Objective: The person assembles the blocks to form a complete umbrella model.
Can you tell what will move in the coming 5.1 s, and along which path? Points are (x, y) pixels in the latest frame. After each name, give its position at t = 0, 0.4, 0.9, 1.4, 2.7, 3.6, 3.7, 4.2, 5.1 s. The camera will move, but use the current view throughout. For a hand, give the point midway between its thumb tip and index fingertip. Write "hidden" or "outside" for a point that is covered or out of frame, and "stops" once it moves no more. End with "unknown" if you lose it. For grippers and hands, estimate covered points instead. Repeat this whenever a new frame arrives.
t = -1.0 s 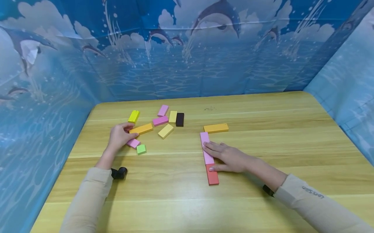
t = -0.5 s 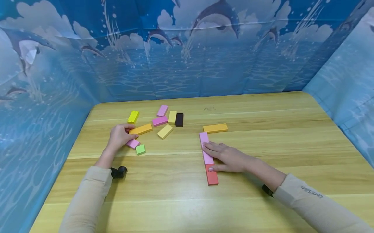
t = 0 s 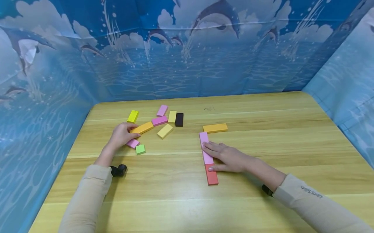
long orange block: (142, 128) (142, 127) (145, 124) (153, 123) (187, 129) (191, 130) stops
left hand: (144, 131) (144, 130) (147, 128) (157, 126) (190, 130) (193, 131) stops

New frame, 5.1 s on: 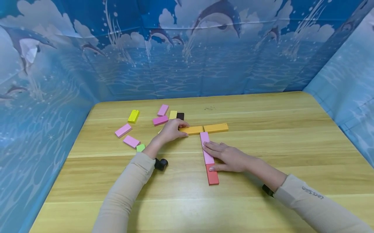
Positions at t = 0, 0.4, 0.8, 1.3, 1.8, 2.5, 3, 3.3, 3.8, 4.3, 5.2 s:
left hand: (195, 131) (198, 128) (207, 126) (215, 126) (216, 128) (215, 128) (214, 127) (214, 127) (212, 127) (207, 125) (193, 124)

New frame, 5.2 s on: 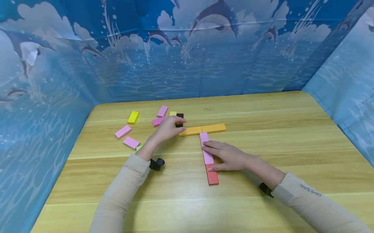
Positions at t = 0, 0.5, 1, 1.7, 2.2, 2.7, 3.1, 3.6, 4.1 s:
left hand: (192, 125) (192, 130) (206, 138) (216, 144) (215, 145) unknown
right hand: (211, 158) (211, 155) (217, 142) (215, 124) (208, 117) (200, 113) (190, 113) (186, 116) (183, 119)

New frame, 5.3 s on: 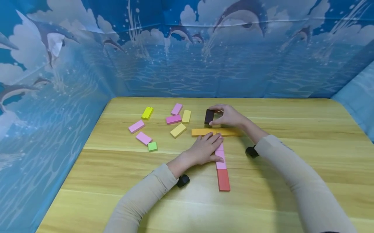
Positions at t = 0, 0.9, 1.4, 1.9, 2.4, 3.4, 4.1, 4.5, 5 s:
dark brown block: (209, 117) (239, 121) (247, 122) (247, 124) (245, 124) stops
right hand: (214, 116) (244, 120) (252, 122) (252, 123) (249, 124) (249, 122) (239, 113) (226, 111) (206, 110)

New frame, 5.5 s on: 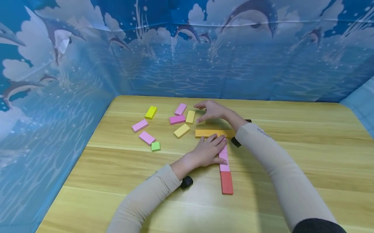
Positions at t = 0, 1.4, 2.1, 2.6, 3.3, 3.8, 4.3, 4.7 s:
pale yellow block: (191, 117) (196, 118) (212, 116) (227, 113) (237, 112) (239, 110) stops
right hand: (201, 114) (202, 117) (219, 115) (234, 112) (244, 111) (248, 108) stops

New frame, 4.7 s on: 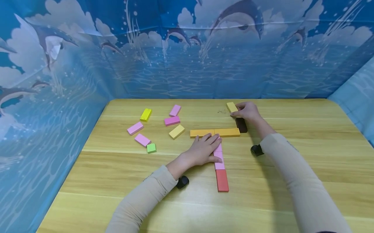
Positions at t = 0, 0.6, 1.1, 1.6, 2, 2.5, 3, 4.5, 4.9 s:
right hand: (239, 109) (242, 111) (240, 112) (240, 113) (240, 114) (240, 114) (238, 111) (192, 119) (186, 123)

